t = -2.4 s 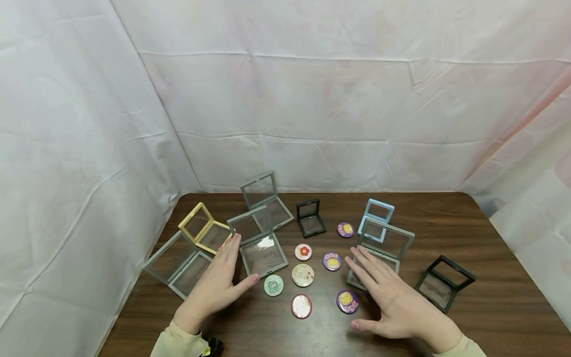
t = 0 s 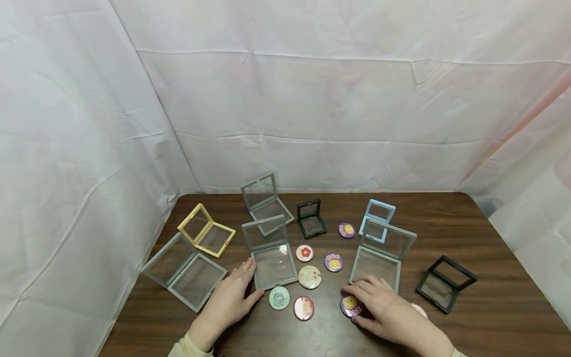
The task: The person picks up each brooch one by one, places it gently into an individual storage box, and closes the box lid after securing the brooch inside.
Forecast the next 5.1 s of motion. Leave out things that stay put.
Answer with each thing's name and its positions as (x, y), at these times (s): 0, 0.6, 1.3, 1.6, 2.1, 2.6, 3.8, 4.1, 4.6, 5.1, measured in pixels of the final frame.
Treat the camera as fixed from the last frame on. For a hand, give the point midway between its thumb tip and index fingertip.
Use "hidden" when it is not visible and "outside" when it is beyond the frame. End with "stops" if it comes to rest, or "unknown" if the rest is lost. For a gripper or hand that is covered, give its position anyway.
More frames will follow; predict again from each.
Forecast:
round purple and yellow brooch: (351, 305) (336, 286) (308, 270) (296, 271) (287, 269) (278, 270) stops
right hand: (348, 306) (333, 285) (303, 270) (292, 271) (280, 270) (272, 273) stops

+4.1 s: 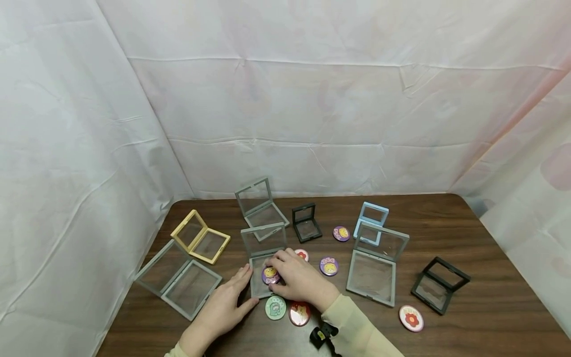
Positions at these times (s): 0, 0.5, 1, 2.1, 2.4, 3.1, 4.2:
right hand: (265, 277) (265, 277) (264, 278) (268, 277) (276, 276) (284, 242) (284, 248)

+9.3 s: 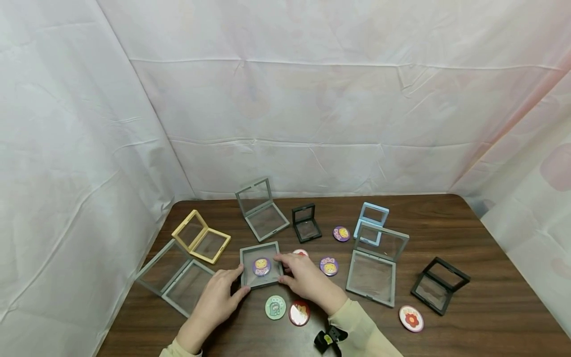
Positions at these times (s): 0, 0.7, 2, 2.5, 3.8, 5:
right hand: (274, 270) (274, 271) (265, 268) (289, 261) (398, 266) (387, 265)

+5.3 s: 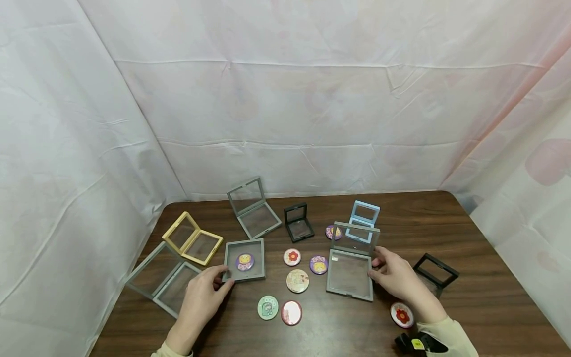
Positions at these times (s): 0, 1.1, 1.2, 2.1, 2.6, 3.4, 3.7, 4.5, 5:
round mint green brooch: (268, 307) (268, 307) (268, 307) (268, 307) (268, 306) (275, 293) (283, 289) (318, 271) (333, 268)
left hand: (228, 277) (248, 288) (256, 295) (268, 309) (268, 309) (275, 299) (285, 294) (320, 275) (335, 270)

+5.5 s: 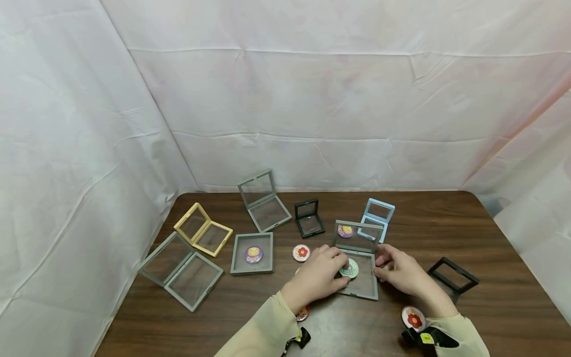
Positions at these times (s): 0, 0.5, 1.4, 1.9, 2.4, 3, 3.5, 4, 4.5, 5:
gray hinged display box with clear windows: (357, 260) (357, 260) (357, 260) (357, 260) (355, 259) (355, 260) (355, 262) (355, 266) (354, 269) (354, 274)
left hand: (347, 276) (351, 279) (352, 280) (352, 281) (340, 273) (337, 276) stops

